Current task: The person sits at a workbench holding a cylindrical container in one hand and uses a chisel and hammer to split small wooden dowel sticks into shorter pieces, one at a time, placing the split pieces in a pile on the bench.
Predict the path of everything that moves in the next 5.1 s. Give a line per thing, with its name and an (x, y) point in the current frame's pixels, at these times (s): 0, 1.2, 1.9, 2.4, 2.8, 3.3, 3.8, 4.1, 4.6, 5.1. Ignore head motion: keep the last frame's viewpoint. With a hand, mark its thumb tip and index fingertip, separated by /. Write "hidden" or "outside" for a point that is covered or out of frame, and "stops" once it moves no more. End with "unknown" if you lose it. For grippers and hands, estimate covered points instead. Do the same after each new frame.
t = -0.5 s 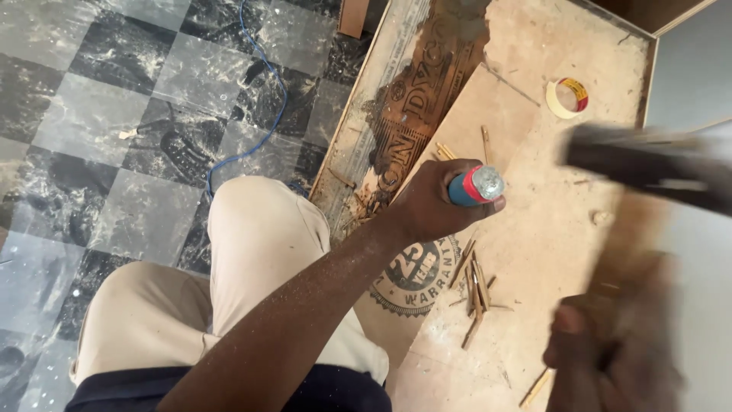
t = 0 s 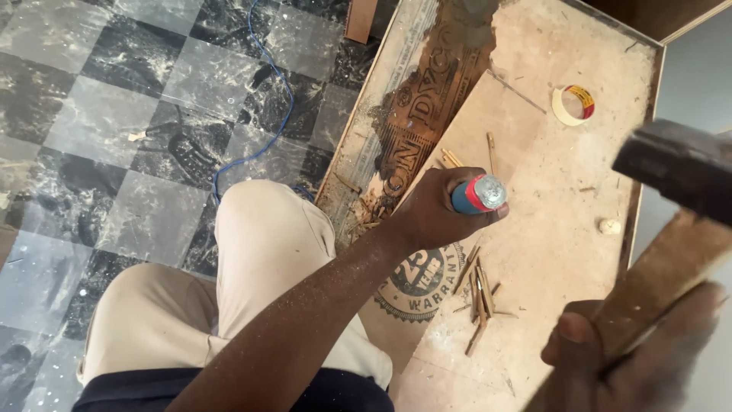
chisel with blue and pink handle: (470, 197) (448, 190) (446, 182) (438, 166) (430, 183) (397, 206) (216, 156) (157, 161) (36, 153) outside
hammer with wooden handle: (663, 257) (500, 234) (422, 326) (400, 352) stops
thin pale wood sliver: hidden hidden hidden hidden hidden (436, 227) (433, 230) (454, 264) (501, 251) (509, 238)
left hand: (505, 214)/(495, 203) (488, 197)/(484, 190) (479, 191)/(472, 188) (471, 179)/(454, 184) (464, 172)/(452, 175) (431, 176)/(419, 192) (240, 113)/(230, 126) (45, 111)/(91, 154) (36, 157)/(87, 198) outside/(10, 221)
right hand: (546, 310)/(632, 262) (488, 291)/(538, 243) unknown

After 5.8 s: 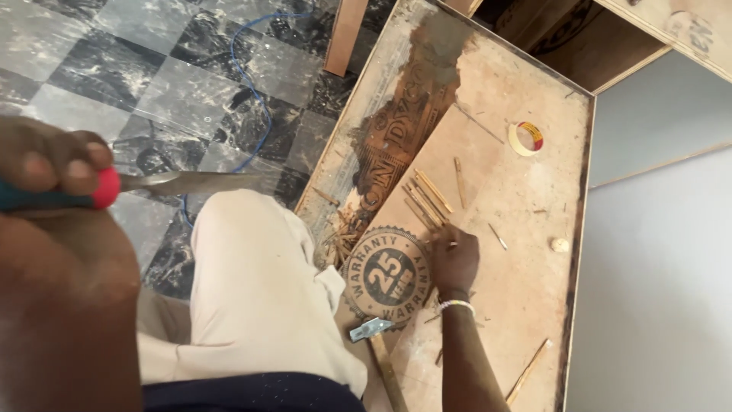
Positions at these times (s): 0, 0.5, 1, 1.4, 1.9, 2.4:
chisel with blue and pink handle: (86, 188) (166, 178) (122, 180) (115, 177) (403, 197) (478, 220)
short split wooden stick: (439, 232) (435, 199) (435, 199) (435, 199) hidden hidden
short wooden stick: hidden hidden (466, 248) (389, 255) hidden hidden
left hand: (9, 133)/(64, 192) (90, 118)/(127, 189) (33, 157)/(65, 198) (37, 116)/(81, 185) (461, 195)/(427, 215) (521, 233)/(499, 233)
right hand: (439, 238)/(446, 231) (432, 246)/(432, 240) (468, 245)/(471, 240) (395, 264)/(397, 257) (424, 336)/(428, 332) (376, 385)/(398, 364)

